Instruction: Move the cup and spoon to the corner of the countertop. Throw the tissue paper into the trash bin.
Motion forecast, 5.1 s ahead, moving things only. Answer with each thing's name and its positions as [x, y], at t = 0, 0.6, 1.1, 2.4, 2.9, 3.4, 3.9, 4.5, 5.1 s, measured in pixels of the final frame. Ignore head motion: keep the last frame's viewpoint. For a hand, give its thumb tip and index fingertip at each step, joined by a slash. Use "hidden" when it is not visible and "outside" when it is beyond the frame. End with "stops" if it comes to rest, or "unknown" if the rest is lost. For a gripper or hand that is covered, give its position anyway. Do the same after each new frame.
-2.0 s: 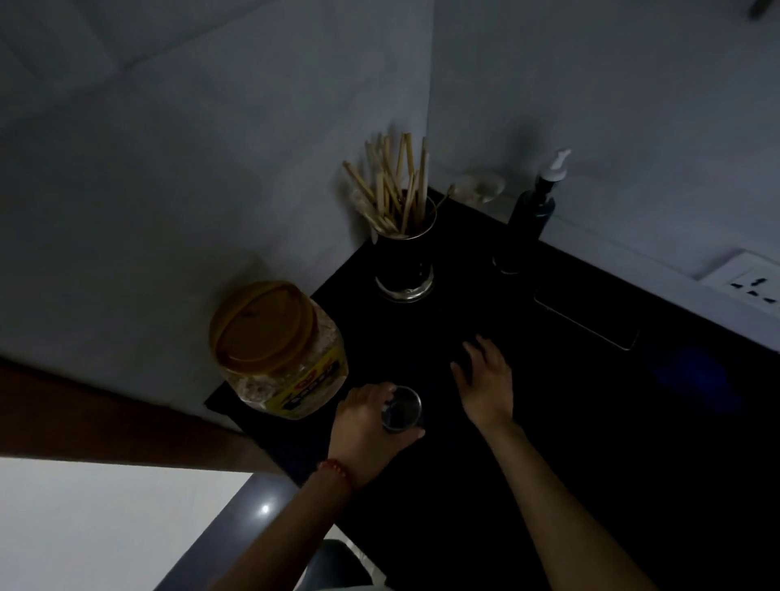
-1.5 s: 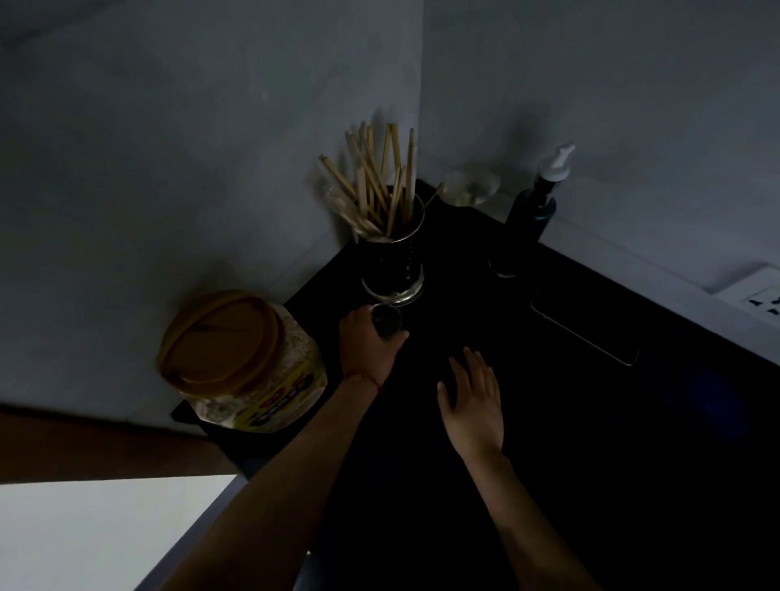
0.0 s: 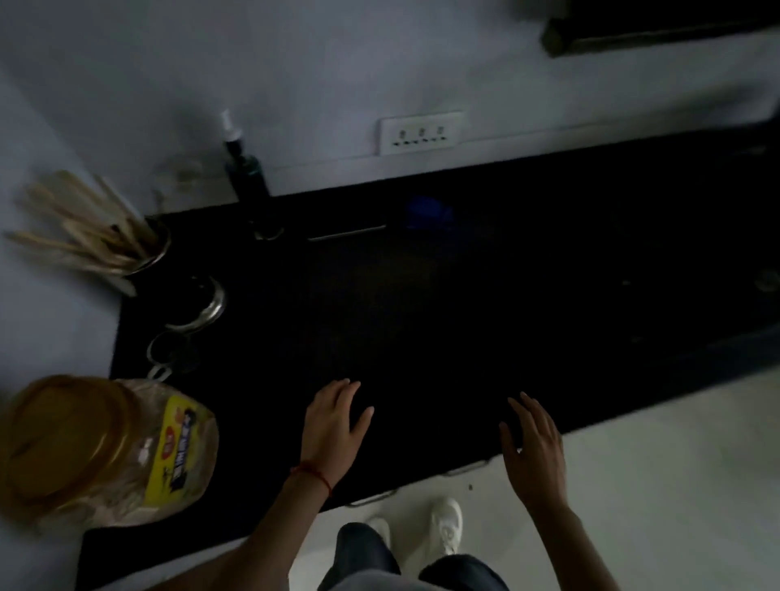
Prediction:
left hand: [369, 405]/[356, 380] [669, 540]/[658, 507] [777, 575]/[750, 559] outside outside outside outside outside outside
right hand: [502, 416]/[511, 405] outside outside outside outside outside outside outside outside

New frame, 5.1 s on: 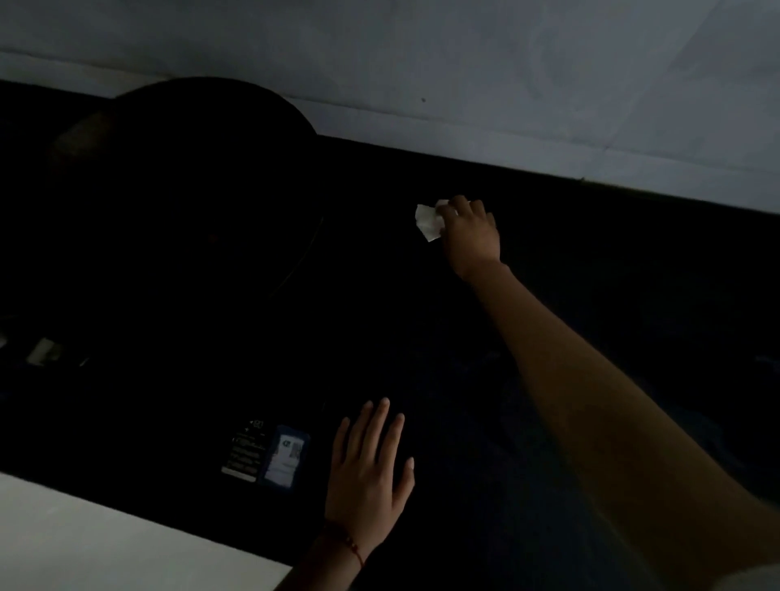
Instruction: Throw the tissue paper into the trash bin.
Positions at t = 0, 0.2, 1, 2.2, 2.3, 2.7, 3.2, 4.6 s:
crumpled white tissue: [433, 219] [441, 237] outside outside outside hidden hidden hidden
left hand: [410, 458]/[397, 417] [408, 457]/[398, 418] outside/[552, 557] outside outside unknown
right hand: [450, 227]/[445, 203] [461, 236]/[456, 221] outside outside outside unknown

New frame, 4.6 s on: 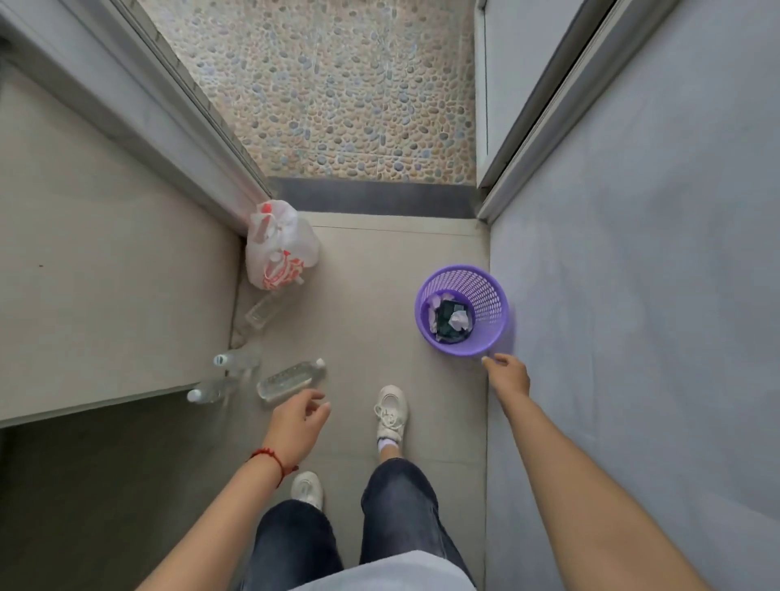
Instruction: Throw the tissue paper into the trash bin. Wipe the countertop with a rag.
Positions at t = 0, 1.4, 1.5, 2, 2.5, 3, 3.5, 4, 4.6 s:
left hand: [327, 401]/[324, 393] outside outside outside outside outside outside outside unknown
right hand: [483, 358]/[491, 358] outside outside outside outside outside outside outside unknown

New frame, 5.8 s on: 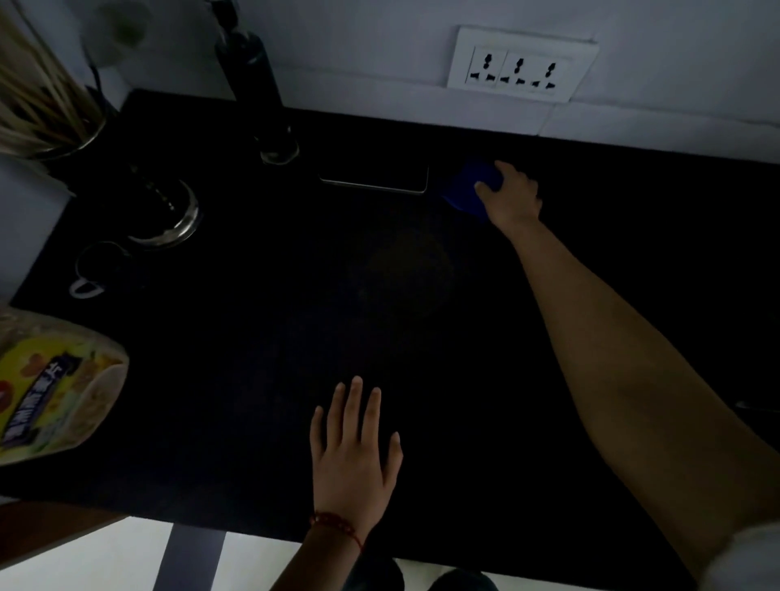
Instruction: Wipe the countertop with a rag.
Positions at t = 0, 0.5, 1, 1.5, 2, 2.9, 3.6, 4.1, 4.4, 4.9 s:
folded blue rag: [475, 189] [456, 260] [732, 540] outside outside outside outside outside outside outside
left hand: [393, 427]/[371, 398] [393, 431]/[373, 396] [421, 456]/[412, 421] outside outside outside outside outside outside outside
right hand: [474, 181]/[499, 159] [448, 252]/[466, 251] [637, 466]/[661, 445] outside outside outside outside outside outside outside

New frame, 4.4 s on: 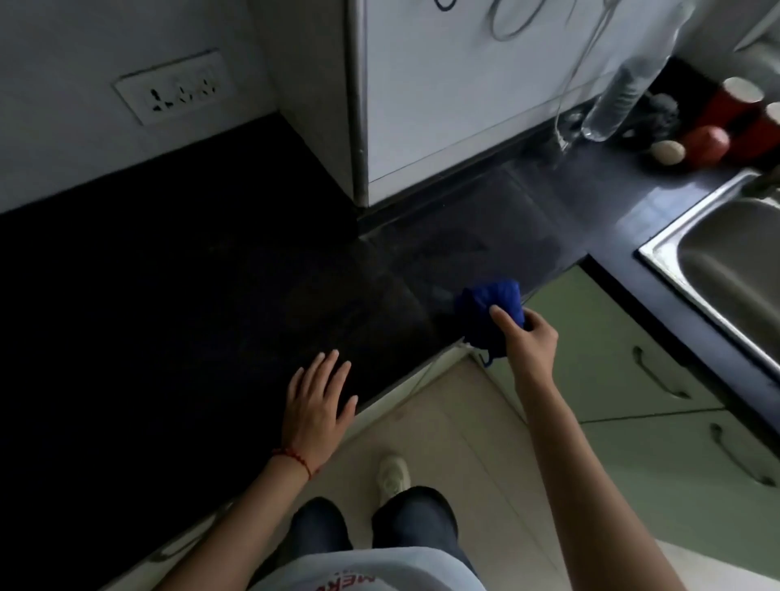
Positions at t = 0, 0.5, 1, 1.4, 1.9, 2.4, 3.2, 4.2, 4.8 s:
folded blue rag: [490, 314] [476, 289] [447, 278] [436, 254] [351, 335] [268, 316] [205, 260] hidden outside
left hand: [357, 386]/[347, 372] [353, 386]/[344, 369] [351, 388]/[344, 366] [352, 396]/[345, 366] [246, 395]/[233, 390] [196, 401]/[190, 399] [202, 409]/[184, 393] outside outside
right hand: [492, 309]/[497, 312] [461, 296]/[476, 274] [419, 290]/[428, 266] [424, 267]/[426, 241] [348, 368]/[335, 339] [271, 338]/[254, 310] [205, 277]/[192, 251] [31, 383]/[12, 354] outside

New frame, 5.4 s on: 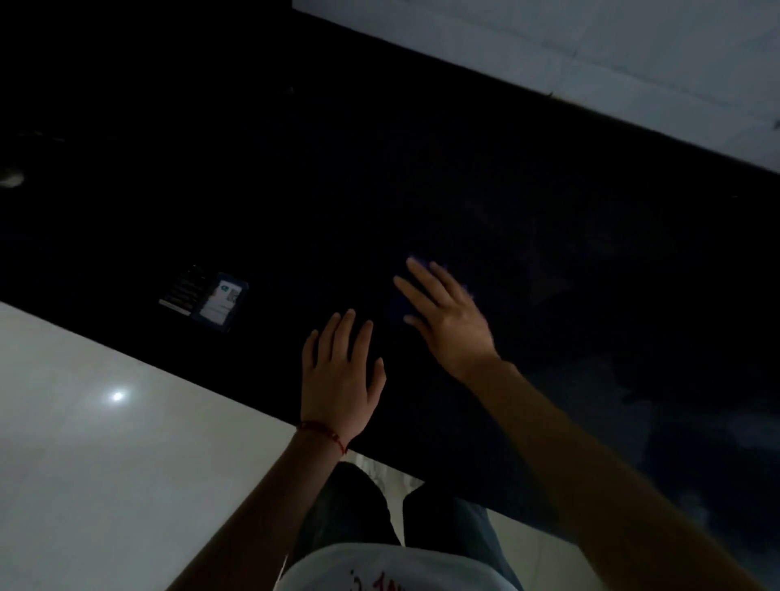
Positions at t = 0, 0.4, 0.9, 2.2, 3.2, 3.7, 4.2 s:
folded blue rag: [427, 283] [468, 351] [474, 380] [94, 481] outside outside outside
left hand: [376, 358]/[363, 329] [375, 365]/[357, 338] [369, 477]/[345, 438] outside outside outside outside
right hand: [408, 314]/[401, 277] [448, 382]/[436, 342] [472, 382]/[483, 334] [77, 491]/[97, 451] outside outside outside

